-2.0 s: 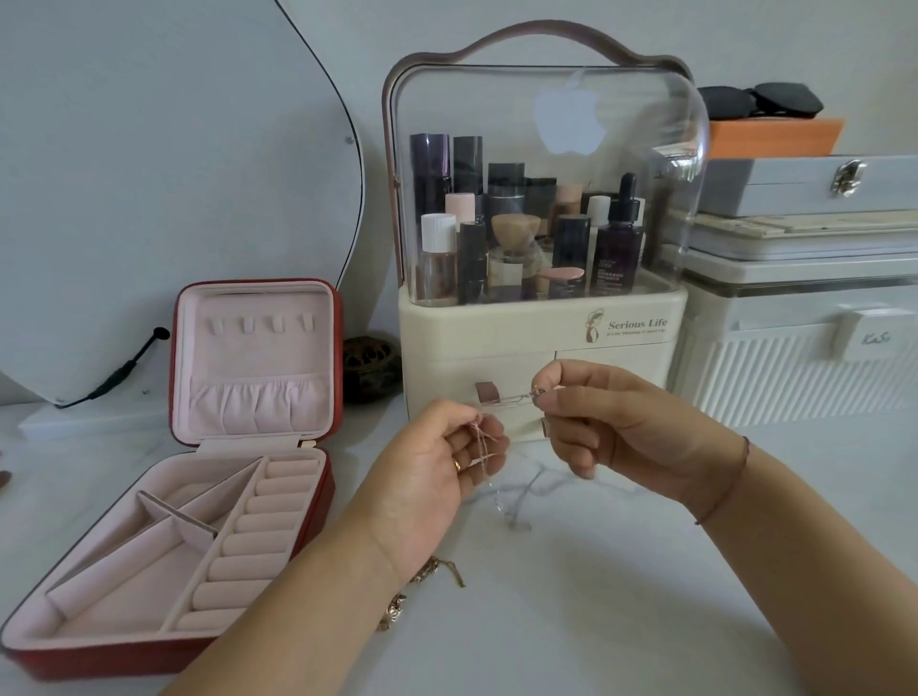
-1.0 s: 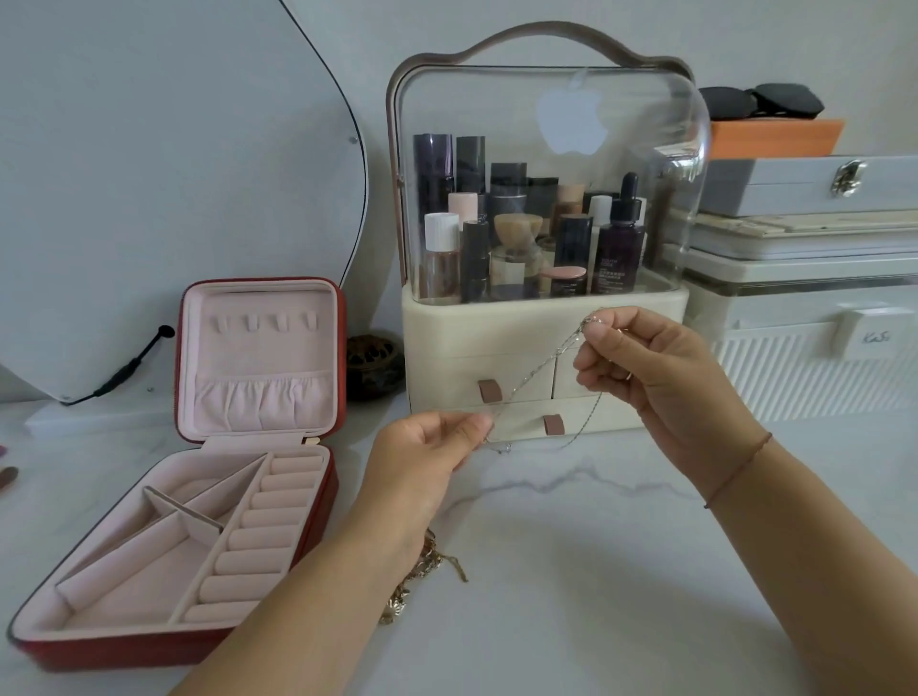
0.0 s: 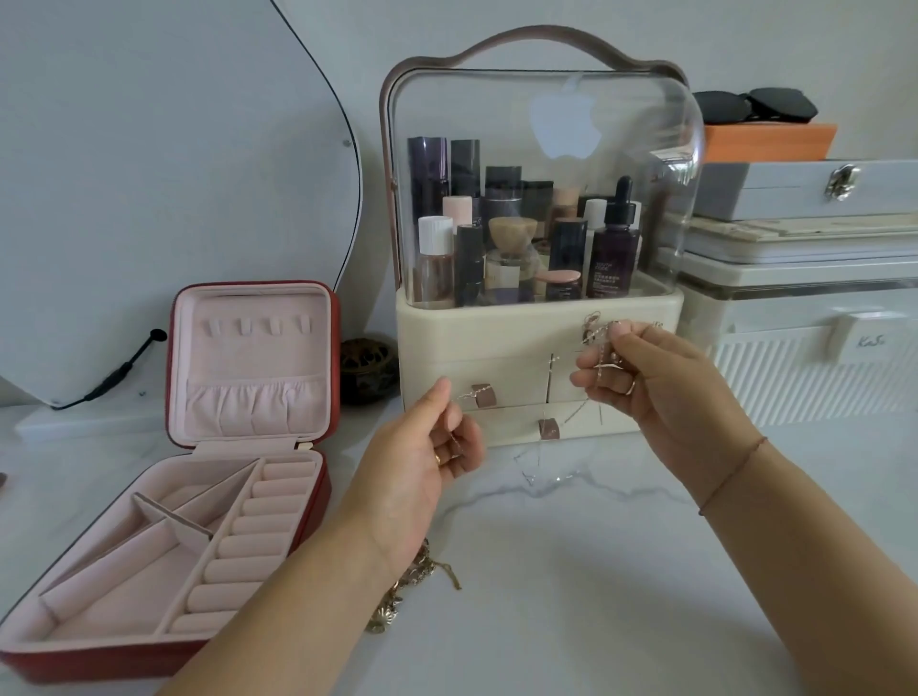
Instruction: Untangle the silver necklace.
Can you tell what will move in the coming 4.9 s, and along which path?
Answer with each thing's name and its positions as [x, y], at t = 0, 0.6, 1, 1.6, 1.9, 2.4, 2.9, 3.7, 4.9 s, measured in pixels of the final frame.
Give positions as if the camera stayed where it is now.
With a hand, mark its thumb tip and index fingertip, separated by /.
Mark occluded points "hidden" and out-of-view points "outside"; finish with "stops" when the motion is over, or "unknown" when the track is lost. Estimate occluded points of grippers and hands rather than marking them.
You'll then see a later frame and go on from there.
silver chain necklace: [552, 413] [525, 423] [518, 454] [510, 459] [510, 456] [508, 458] [513, 443] [530, 451] [513, 482]
left hand: [453, 380]/[450, 428] [501, 419]/[507, 458] [505, 420]/[506, 408] [513, 418]/[515, 421] [510, 413]/[514, 412] [495, 417]/[507, 422] [495, 421]/[507, 425] [452, 405]/[462, 406] [520, 432]/[523, 415]
right hand: [612, 324]/[609, 335] [551, 351]/[545, 357] [524, 393]/[510, 394] [512, 408]/[507, 416] [518, 395]/[516, 405] [520, 397]/[517, 405] [542, 371]/[541, 392] [549, 361]/[553, 382] [508, 424]/[504, 428]

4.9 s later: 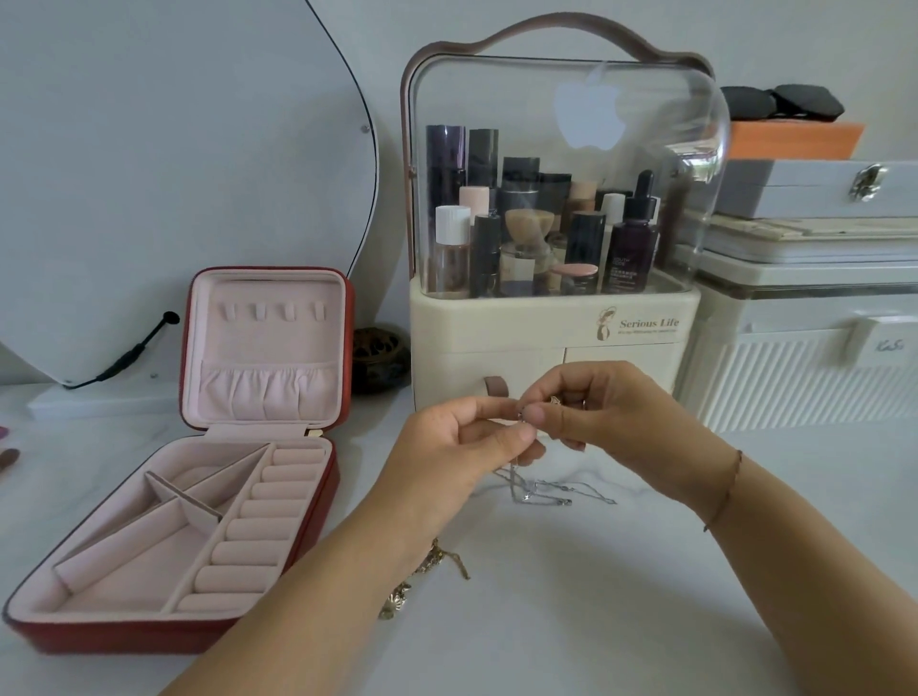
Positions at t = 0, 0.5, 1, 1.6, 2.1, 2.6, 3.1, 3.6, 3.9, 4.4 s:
left hand: [533, 425]/[536, 408] [514, 412]/[537, 409] [525, 423]/[536, 428] [531, 427]/[535, 423] [512, 422]/[515, 420] [517, 425]/[524, 441] [513, 431]/[529, 440] [516, 428]/[524, 440] [514, 446]/[523, 460] [509, 414]/[529, 437]
right hand: [522, 416]/[517, 420] [531, 407]/[520, 396] [533, 409]/[517, 396] [530, 409]/[517, 401] [518, 432]/[513, 419] [519, 423]/[519, 426] [522, 431]/[515, 432] [518, 434]/[518, 435] [519, 437]/[517, 438] [525, 444]/[527, 444]

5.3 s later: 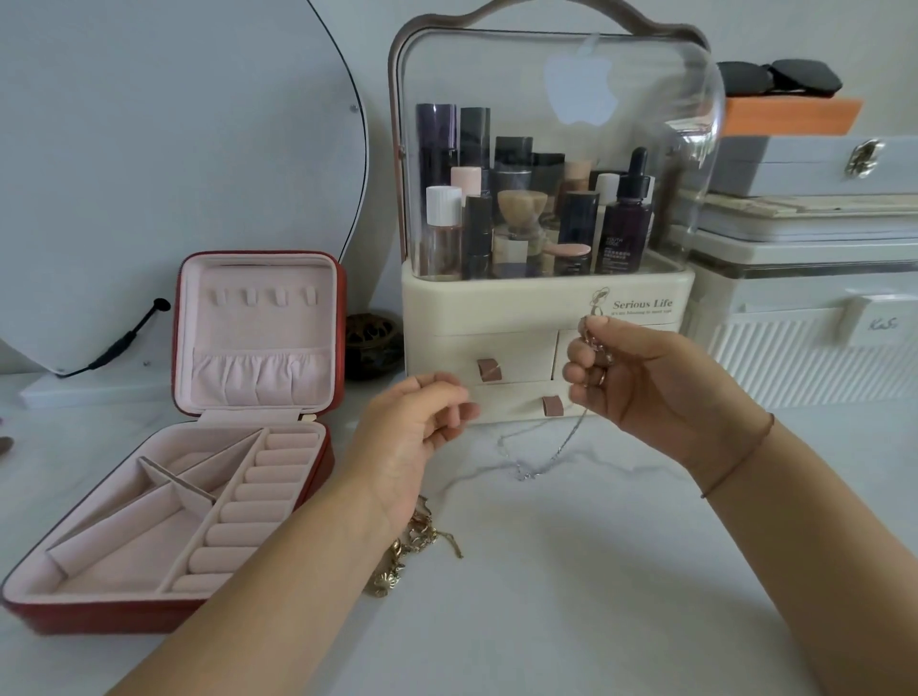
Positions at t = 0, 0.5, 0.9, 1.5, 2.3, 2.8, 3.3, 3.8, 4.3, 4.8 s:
silver chain necklace: [552, 423] [556, 404] [541, 412] [529, 443] [524, 450] [518, 450] [517, 444] [525, 420] [528, 401] [552, 391]
left hand: [466, 391]/[461, 389] [436, 391]/[445, 392] [481, 401]/[490, 415] [539, 417]/[540, 410] [523, 409]/[538, 417] [512, 403]/[528, 413] [518, 389]/[529, 439] [506, 395]/[510, 422] [463, 372]/[467, 396] [499, 395]/[497, 437]
right hand: [578, 326]/[582, 334] [586, 336]/[588, 342] [557, 342]/[557, 348] [528, 366]/[501, 389] [521, 379]/[499, 386] [517, 418]/[518, 427] [518, 398]/[512, 414] [574, 325]/[568, 333] [603, 299]/[597, 315] [578, 319]/[572, 327]

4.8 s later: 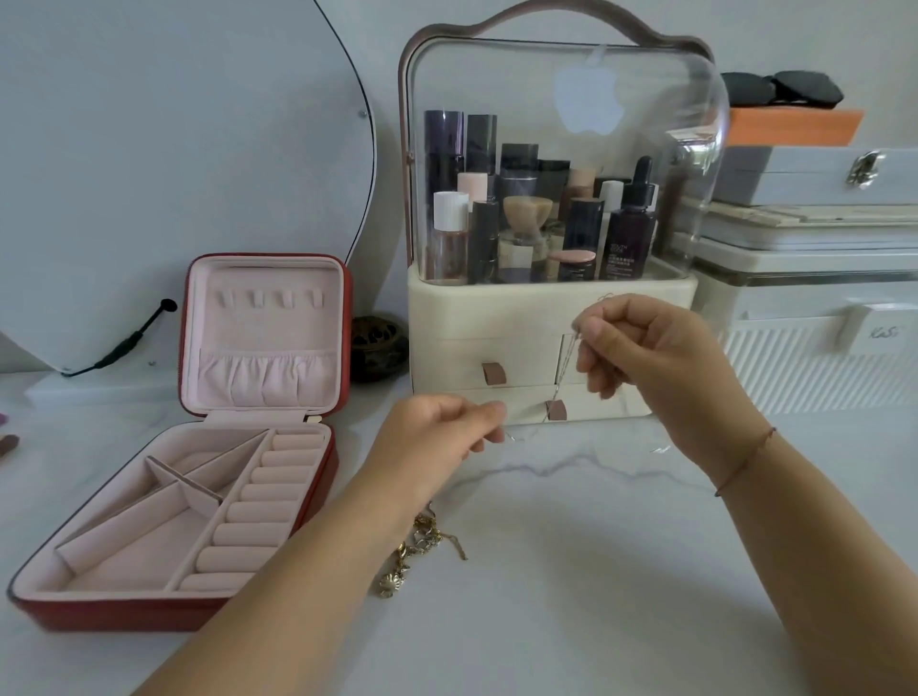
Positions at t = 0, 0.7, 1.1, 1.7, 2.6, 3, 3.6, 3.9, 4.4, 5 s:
silver chain necklace: [556, 395] [516, 460] [520, 462] [523, 466] stops
left hand: [504, 399]/[502, 440] [523, 394]/[536, 401] [522, 400]/[542, 407] [526, 412]/[539, 409] [519, 411]/[522, 414] [518, 411]/[519, 417] [520, 415]/[521, 425] [506, 405]/[515, 415] [513, 400]/[520, 411] [504, 404]/[518, 423]
right hand: [583, 325]/[577, 332] [529, 385]/[509, 389] [529, 384]/[504, 379] [527, 392]/[512, 392] [517, 417]/[512, 405] [519, 419]/[515, 409] [521, 425]/[516, 415] [529, 420]/[522, 409] [517, 424]/[515, 423] [523, 425]/[528, 424]

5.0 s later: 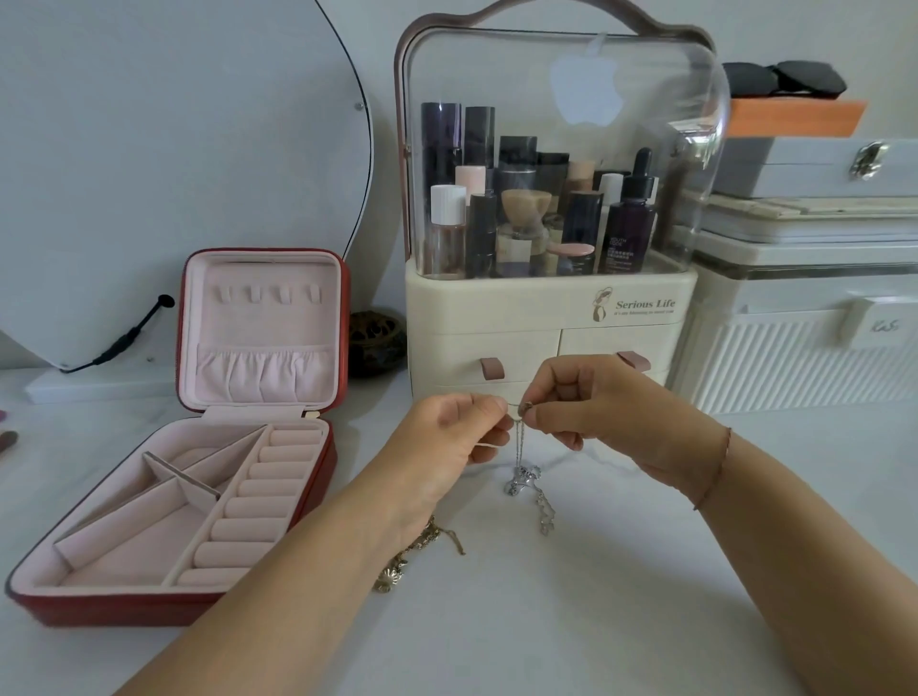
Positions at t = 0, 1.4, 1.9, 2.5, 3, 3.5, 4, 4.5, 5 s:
silver chain necklace: [521, 465] [537, 441] [520, 404] [540, 419] [536, 442] [533, 448] [505, 448] [526, 441] [515, 449]
left hand: [502, 399]/[516, 417] [477, 381]/[476, 376] [443, 393]/[435, 403] [499, 428]/[505, 427] [539, 411]/[542, 403] [531, 427]/[533, 405] [505, 392]/[500, 379] [525, 377]/[539, 400] [523, 410]/[529, 413]
right hand: [521, 420]/[526, 419] [558, 341]/[560, 356] [620, 295]/[621, 307] [564, 330]/[546, 343] [538, 356]/[505, 373] [528, 365]/[512, 374] [511, 417]/[497, 404] [526, 373]/[506, 394] [518, 379]/[515, 384]

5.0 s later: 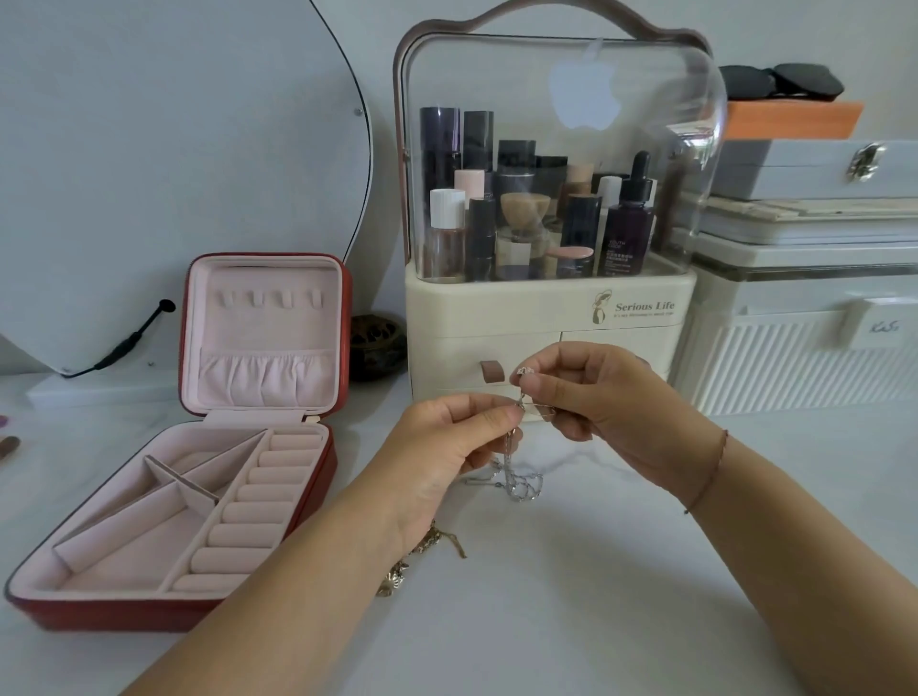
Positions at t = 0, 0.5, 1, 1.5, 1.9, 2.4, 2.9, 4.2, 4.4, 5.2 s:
silver chain necklace: [515, 452] [513, 452] [518, 461] [514, 457] [517, 431] [545, 400] [565, 428] [525, 458] [523, 459] [551, 405]
left hand: [523, 413]/[529, 416] [517, 413]/[526, 416] [515, 416]/[531, 427] [504, 391]/[526, 415] [475, 363]/[460, 406] [417, 333]/[414, 369] [519, 404]/[510, 468] [528, 403]/[533, 406] [523, 405]/[531, 409] [563, 459]/[570, 467]
right hand: [518, 382]/[515, 387] [519, 394]/[505, 396] [522, 415]/[528, 402] [511, 418]/[504, 418] [555, 369]/[547, 375] [630, 310]/[632, 316] [583, 343]/[565, 351] [533, 377]/[510, 383] [527, 385]/[506, 391] [586, 324]/[564, 319]

